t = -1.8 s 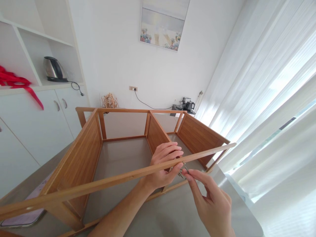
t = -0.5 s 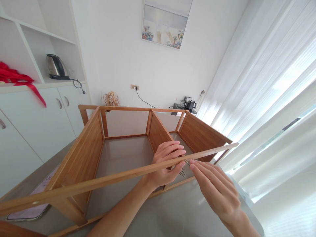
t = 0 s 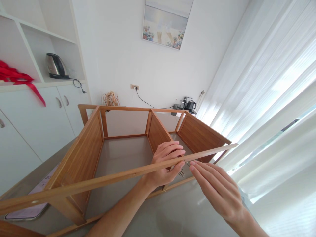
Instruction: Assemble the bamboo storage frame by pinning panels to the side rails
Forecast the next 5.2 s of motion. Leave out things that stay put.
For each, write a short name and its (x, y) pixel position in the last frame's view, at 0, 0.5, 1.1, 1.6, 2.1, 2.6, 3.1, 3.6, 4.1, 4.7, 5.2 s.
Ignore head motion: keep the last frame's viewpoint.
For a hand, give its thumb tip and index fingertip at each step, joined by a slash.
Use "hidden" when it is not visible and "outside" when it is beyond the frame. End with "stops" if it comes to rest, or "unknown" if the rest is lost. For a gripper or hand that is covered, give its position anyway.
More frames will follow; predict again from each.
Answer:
right hand: (200, 179)/(191, 171) (199, 178)/(191, 171) (199, 178)/(191, 170) (199, 178)/(190, 172) (200, 179)/(191, 173) (198, 177)/(191, 173) (195, 175)/(191, 171) (188, 173)/(192, 168) (196, 173)/(195, 170) (196, 174)/(190, 169) (199, 174)/(190, 170)

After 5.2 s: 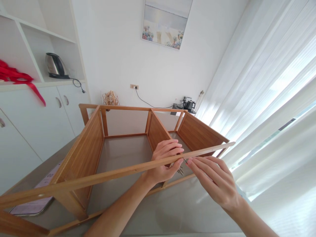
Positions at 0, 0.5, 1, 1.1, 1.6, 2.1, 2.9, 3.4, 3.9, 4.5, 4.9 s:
right hand: (197, 170)/(188, 166) (190, 168)/(188, 166) (187, 169)/(183, 170) (186, 169)/(182, 170) (192, 172)/(188, 171) (193, 170)/(188, 168) (194, 169)/(189, 168) (197, 168)/(188, 166) (187, 168)/(183, 170) (191, 173)/(186, 170) (193, 170)/(189, 167)

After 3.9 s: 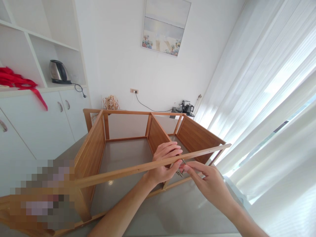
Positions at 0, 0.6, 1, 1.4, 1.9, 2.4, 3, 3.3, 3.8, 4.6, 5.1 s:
right hand: (185, 168)/(182, 171) (189, 172)/(185, 170) (191, 170)/(187, 167) (197, 167)/(188, 163) (197, 169)/(189, 165) (198, 167)/(188, 165) (184, 168)/(182, 173) (189, 173)/(186, 173) (190, 169)/(186, 170) (194, 168)/(188, 168) (196, 168)/(188, 165)

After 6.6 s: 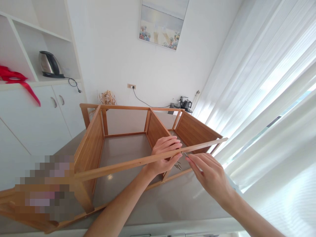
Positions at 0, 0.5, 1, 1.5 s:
right hand: (191, 162)/(187, 162) (192, 161)/(187, 160) (194, 160)/(185, 159) (184, 159)/(183, 164)

